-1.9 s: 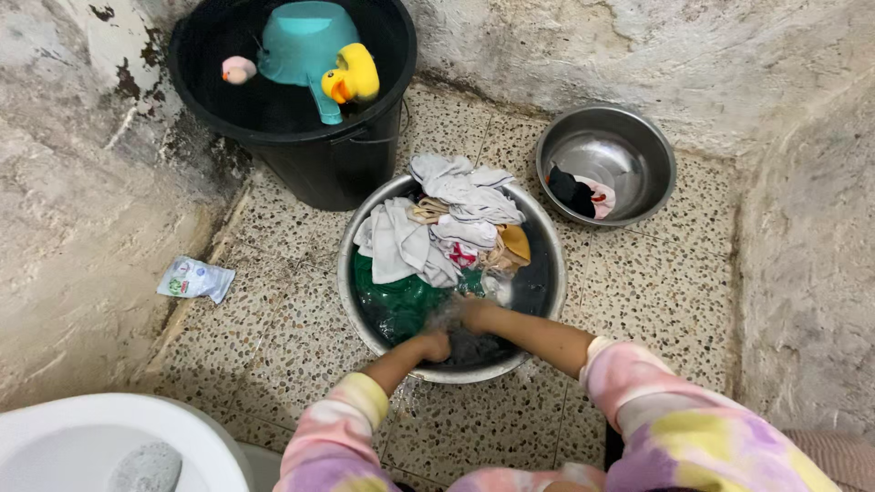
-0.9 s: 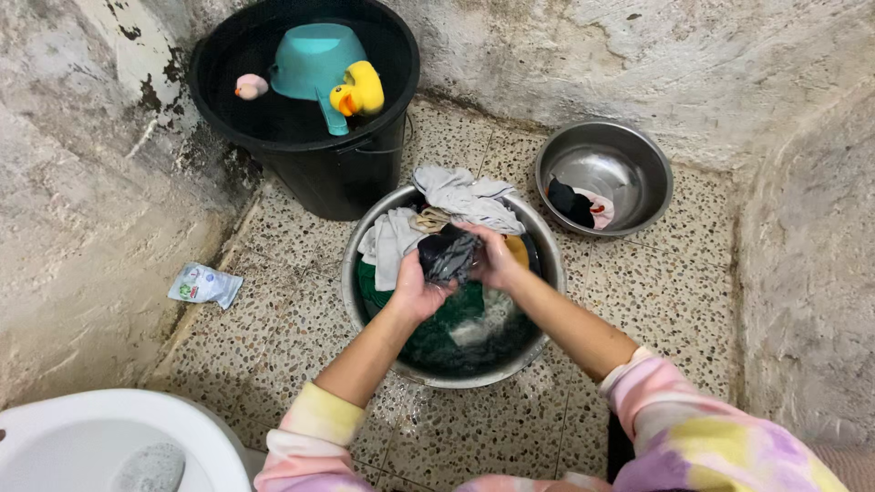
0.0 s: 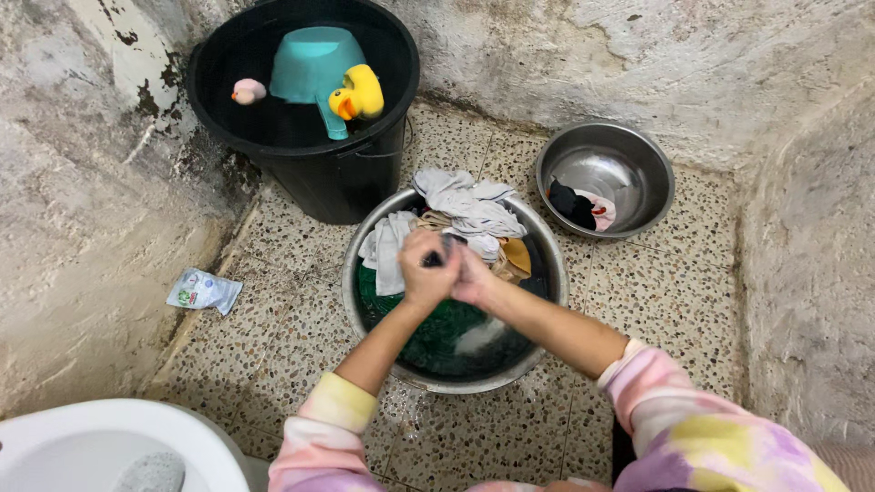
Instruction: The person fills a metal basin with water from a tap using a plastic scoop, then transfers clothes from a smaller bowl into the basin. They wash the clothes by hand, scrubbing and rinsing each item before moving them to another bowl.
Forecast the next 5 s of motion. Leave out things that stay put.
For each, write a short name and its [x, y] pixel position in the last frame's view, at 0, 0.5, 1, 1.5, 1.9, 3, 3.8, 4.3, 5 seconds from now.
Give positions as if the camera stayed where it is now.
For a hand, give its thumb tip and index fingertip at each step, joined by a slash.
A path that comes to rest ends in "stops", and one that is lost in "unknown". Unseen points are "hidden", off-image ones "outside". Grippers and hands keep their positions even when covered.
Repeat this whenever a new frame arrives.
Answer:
dark gray garment: [439, 254] [441, 286] [603, 166] [627, 216] stops
light gray underwear with blue trim: [451, 191] [451, 191] [451, 191] [451, 191] [450, 200] [465, 339] [469, 261] [458, 329] [475, 253]
left hand: [459, 247]/[441, 260] [500, 332]/[495, 331] [412, 265]/[406, 243] [426, 262]/[418, 253] [425, 239]/[413, 216] [451, 353]/[455, 323] [439, 217]/[459, 207] [460, 358]/[460, 355] [451, 225]/[462, 228]
right hand: [446, 237]/[427, 244] [437, 304]/[447, 299] [585, 156]/[602, 159] [496, 206]/[501, 200] [460, 172]/[456, 169] [490, 330]/[476, 322] [490, 238]/[495, 236] [485, 336]/[484, 331] [472, 319]/[474, 293]

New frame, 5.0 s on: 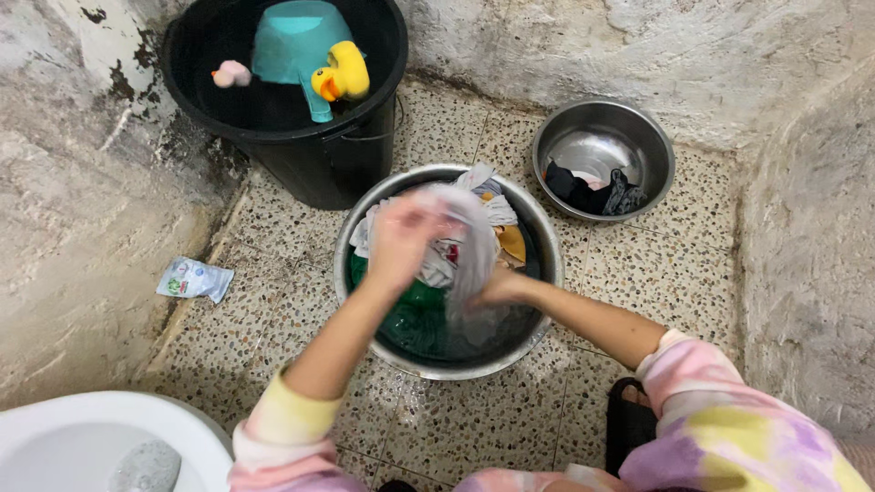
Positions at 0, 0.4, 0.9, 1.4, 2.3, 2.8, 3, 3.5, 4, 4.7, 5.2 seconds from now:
light gray underwear with blue trim: [465, 239] [440, 249] [458, 265] [441, 248] [575, 181] stops
large light gray cloth: [366, 235] [366, 235] [366, 235] [366, 235] [390, 250] [393, 264] [341, 304] [426, 315] [439, 312] [420, 302] [322, 221]
left hand: [440, 211]/[451, 214] [407, 237]/[426, 254] [446, 245]/[467, 249] [461, 264]/[451, 262] [405, 283]/[387, 256] [390, 198]/[396, 188] [407, 195]/[417, 188] [417, 289]/[409, 295] [432, 332]/[426, 327] [445, 278]/[432, 252] [288, 164]/[306, 134]
right hand: [466, 306]/[469, 280] [457, 265]/[441, 238] [460, 218]/[427, 218] [413, 219]/[441, 222] [518, 177]/[526, 171] [419, 234]/[405, 199] [433, 239]/[421, 225] [496, 251]/[477, 247] [441, 321]/[445, 290] [434, 254]/[424, 240] [430, 302]/[420, 275]

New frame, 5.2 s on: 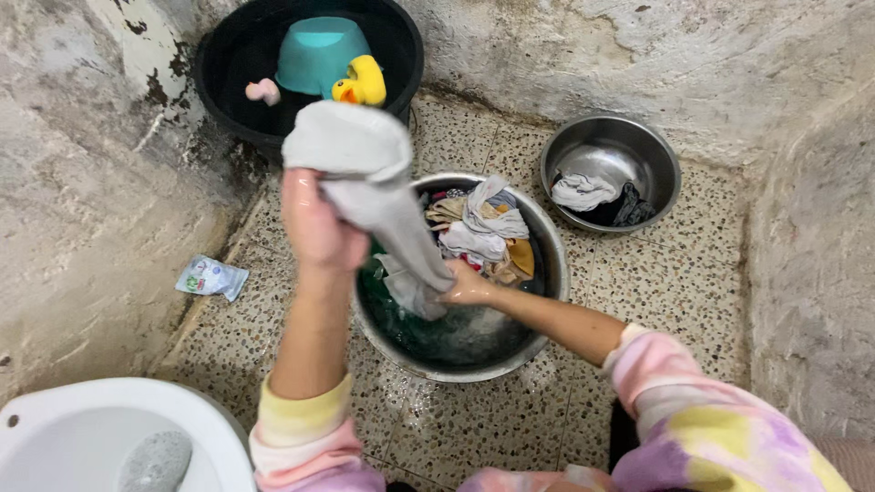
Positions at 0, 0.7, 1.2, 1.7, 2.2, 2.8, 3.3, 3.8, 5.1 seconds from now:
large light gray cloth: [372, 191] [448, 300] [458, 329] [453, 319] [470, 251] [451, 317] [451, 325] [442, 284] [441, 243]
left hand: [310, 160]/[328, 132] [427, 323]/[417, 309] [449, 334]/[443, 304] [441, 330]/[453, 310] [433, 306]/[434, 297] [437, 324]/[428, 312] [456, 335]/[443, 335] [405, 273]/[435, 305] [409, 221]/[405, 221]
right hand: [434, 301]/[425, 275] [469, 273]/[446, 259] [474, 315]/[462, 309] [485, 299]/[464, 288] [495, 233]/[478, 200] [465, 314]/[446, 303] [445, 324]/[443, 315] [456, 286]/[432, 259] [475, 200]/[448, 210]

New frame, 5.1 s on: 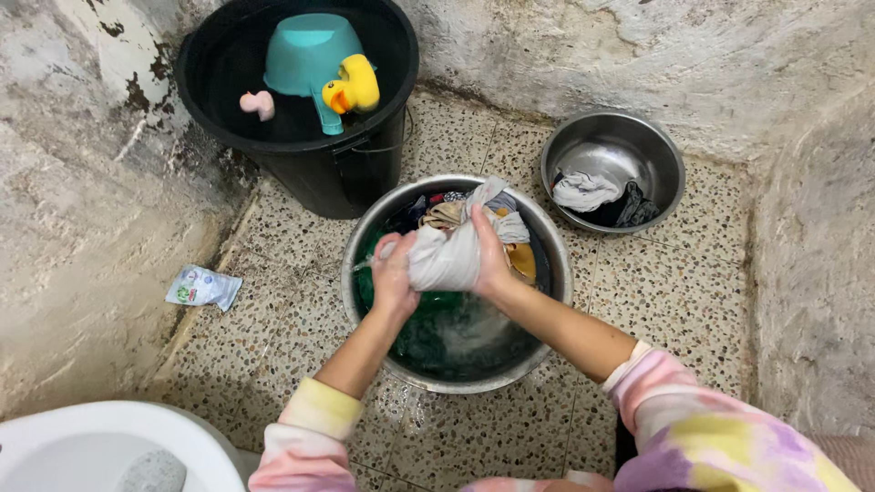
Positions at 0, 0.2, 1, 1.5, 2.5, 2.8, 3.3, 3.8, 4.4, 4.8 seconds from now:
large light gray cloth: [443, 258] [448, 260] [476, 288] [566, 145] [587, 165] stops
light gray underwear with blue trim: [495, 212] [495, 212] [495, 212] [495, 212] [478, 208] [490, 210] [444, 231] [418, 248] [457, 184] [485, 258]
beige garment with straps: [443, 216] [443, 216] [443, 216] [443, 216] [443, 216] [459, 223] hidden hidden [414, 284] [414, 284]
white garment with red trim: [465, 251] [465, 251] [465, 251] [465, 251] [465, 251] [459, 263] [483, 311] stops
mustard yellow garment: [521, 260] [521, 260] [521, 260] [521, 260] [521, 260] [498, 264] [468, 347] stops
left hand: [409, 232]/[406, 231] [439, 248]/[429, 247] [483, 296]/[476, 292] [425, 241]/[431, 239] [438, 255]/[441, 250] [452, 232]/[444, 200] [432, 212]/[428, 170] [422, 228]/[407, 186] [419, 217]/[395, 137] [453, 258]/[452, 205]
right hand: [478, 208]/[450, 219] [449, 221]/[428, 242] [447, 269]/[443, 282] [624, 105]/[606, 118] [480, 232]/[485, 223] [491, 198]/[492, 189] [457, 200]/[461, 177] [482, 261]/[468, 242] [524, 178]/[527, 157] [493, 239]/[484, 230]

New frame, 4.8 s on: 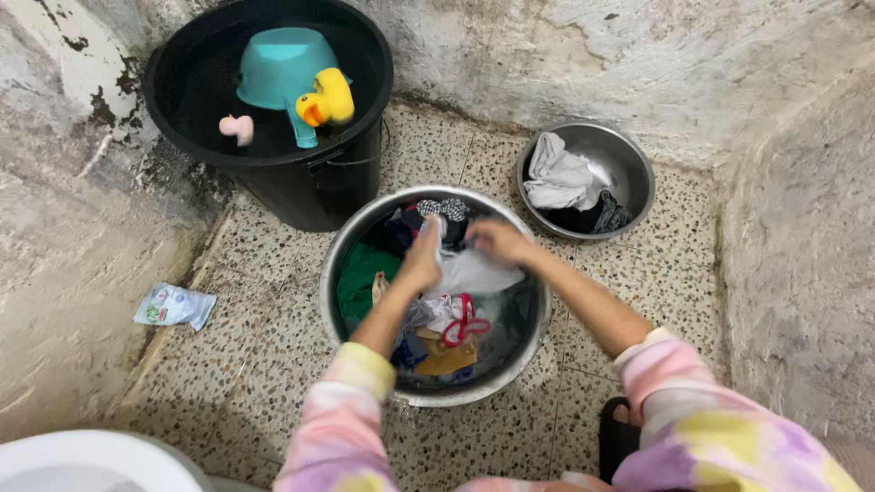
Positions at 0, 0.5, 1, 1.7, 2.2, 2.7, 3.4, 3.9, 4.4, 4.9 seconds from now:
light gray underwear with blue trim: [468, 267] [469, 285] [454, 254] [455, 225] [447, 303] [456, 302] [441, 243] [416, 272] [431, 282] [464, 225]
left hand: [436, 267]/[433, 214] [452, 314]/[451, 278] [449, 236]/[438, 204] [451, 308]/[428, 283] [448, 332]/[442, 305] [438, 271]/[445, 275] [418, 228]/[440, 216] [398, 259]/[428, 257] [436, 245]/[432, 252] [435, 258]/[422, 231]
right hand: [475, 247]/[466, 238] [461, 321]/[443, 288] [449, 303]/[449, 241] [476, 194]/[466, 176] [467, 306]/[458, 289] [476, 296]/[463, 286] [452, 204]/[431, 217] [403, 252]/[414, 240] [422, 237]/[412, 249] [485, 171]/[482, 181]

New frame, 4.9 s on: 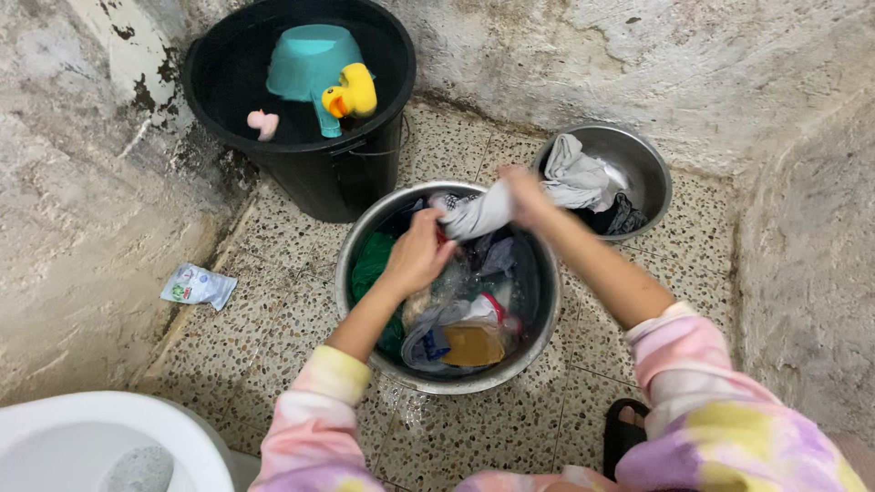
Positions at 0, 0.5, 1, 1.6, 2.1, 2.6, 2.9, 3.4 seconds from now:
light gray underwear with blue trim: [479, 213] [615, 209] stops
beige garment with straps: [417, 306] [418, 282] [439, 232] [468, 265] [471, 286] [484, 228] [481, 263] [465, 304]
left hand: [449, 245]/[438, 218] [421, 291]/[407, 292] [427, 229]/[425, 219] [428, 291]/[425, 285] [442, 332]/[437, 317] [429, 312]/[423, 316] [426, 259]/[429, 255] [453, 322]/[449, 306]
right hand: [501, 167]/[499, 177] [555, 189]/[561, 175] [439, 222]/[427, 184] [471, 275]/[455, 253] [461, 295]/[452, 289] [499, 186]/[487, 171] [481, 226]/[471, 219] [463, 292]/[456, 279]

